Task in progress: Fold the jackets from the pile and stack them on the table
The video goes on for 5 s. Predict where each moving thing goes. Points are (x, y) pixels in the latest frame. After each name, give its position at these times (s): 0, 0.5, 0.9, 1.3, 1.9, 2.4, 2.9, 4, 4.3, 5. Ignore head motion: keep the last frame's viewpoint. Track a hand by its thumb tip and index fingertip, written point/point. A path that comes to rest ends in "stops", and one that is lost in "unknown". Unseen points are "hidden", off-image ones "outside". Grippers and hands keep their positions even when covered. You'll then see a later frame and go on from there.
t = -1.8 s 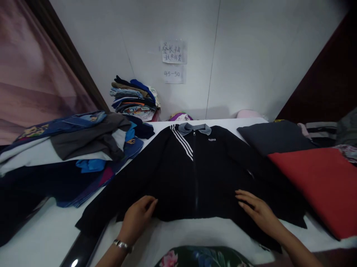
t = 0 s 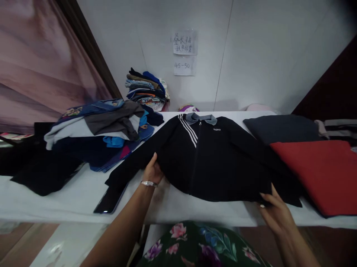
black zip jacket with white stripes: (200, 160) (198, 167) (199, 170) (198, 170) (198, 170) (200, 167) (201, 165) (198, 165) stops
left hand: (157, 154)/(165, 152) (146, 189)/(146, 186) unknown
right hand: (259, 194)/(264, 176) (268, 210)/(274, 189) (271, 211)/(270, 190) (235, 172)/(231, 164) (208, 132)/(205, 129) (208, 125)/(207, 124) (211, 113)/(212, 116) (203, 123)/(205, 120) (207, 135)/(208, 131) (240, 184)/(238, 174)

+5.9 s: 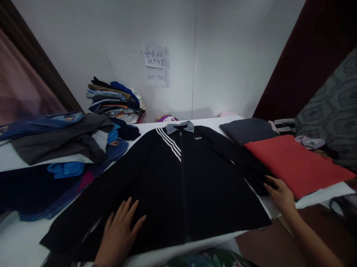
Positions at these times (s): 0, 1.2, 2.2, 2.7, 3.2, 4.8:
black zip jacket with white stripes: (183, 182) (179, 180) (179, 186) (173, 184) (165, 185) (178, 186)
right hand: (266, 181)/(264, 175) (231, 184)/(222, 176) (249, 197)/(247, 183) (221, 208)/(207, 185) (193, 195)/(186, 187) (196, 132)/(199, 128)

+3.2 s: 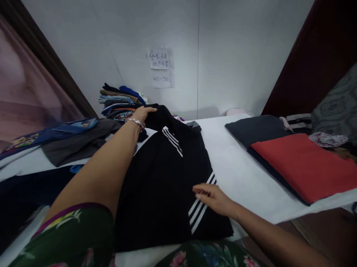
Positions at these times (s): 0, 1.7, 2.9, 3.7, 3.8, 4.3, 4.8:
black zip jacket with white stripes: (172, 184) (183, 182) (182, 178) (181, 181) (180, 183) (179, 184) (175, 185)
left hand: (158, 109)/(156, 108) (183, 148)/(182, 148) (175, 151)/(175, 150) (176, 151)/(176, 149) (176, 150)/(176, 149) (187, 150)/(185, 155) (173, 153)/(173, 152)
right hand: (198, 196)/(191, 188) (201, 132)/(204, 128) (196, 131)/(201, 126) (203, 175)/(201, 164) (206, 183)/(204, 172) (196, 176)/(192, 160) (188, 173)/(184, 164)

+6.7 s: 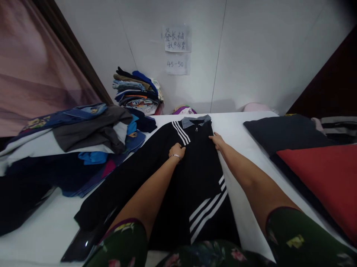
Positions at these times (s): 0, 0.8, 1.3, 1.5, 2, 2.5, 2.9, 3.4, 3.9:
black zip jacket with white stripes: (187, 182) (179, 181) (178, 182) (179, 183) (178, 182) (182, 189) (185, 185) (183, 182) (183, 181)
left hand: (184, 148)/(182, 147) (185, 193)/(180, 176) (184, 210)/(184, 185) (185, 204)/(183, 184) (191, 228)/(189, 206) (204, 162)/(203, 153) (190, 151)/(187, 145) (189, 151)/(187, 146) (188, 151)/(188, 149)
right hand: (208, 136)/(214, 131) (223, 168)/(226, 157) (219, 168)/(218, 157) (219, 167)/(219, 155) (213, 179)/(220, 159) (211, 174)/(216, 156) (209, 167)/(211, 153) (202, 138)/(205, 133) (202, 129)/(201, 130)

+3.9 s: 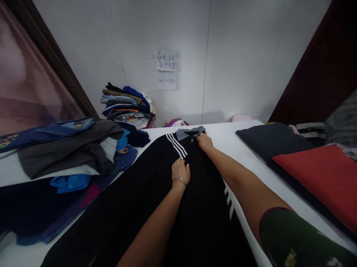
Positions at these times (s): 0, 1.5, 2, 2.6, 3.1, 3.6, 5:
black zip jacket with white stripes: (184, 200) (182, 208) stops
left hand: (187, 165)/(186, 162) (185, 165)/(186, 160) (185, 166)/(185, 161) (187, 166)/(185, 160) (194, 171)/(190, 162) (200, 170)/(194, 162) (200, 172)/(194, 162)
right hand: (199, 140)/(197, 142) (193, 157)/(195, 149) (192, 174)/(193, 162) (218, 258)/(206, 224) outside/(201, 240) outside/(181, 261) (190, 150)/(193, 144)

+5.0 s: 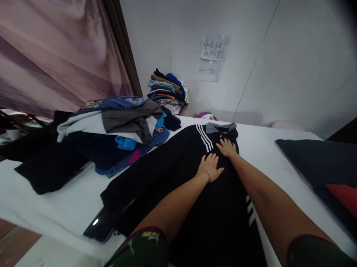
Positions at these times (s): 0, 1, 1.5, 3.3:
black zip jacket with white stripes: (198, 191) (198, 195) (199, 194) (165, 239)
left hand: (224, 168)/(219, 157) (176, 146)/(173, 144) (158, 142)/(157, 143) (172, 107)/(175, 103)

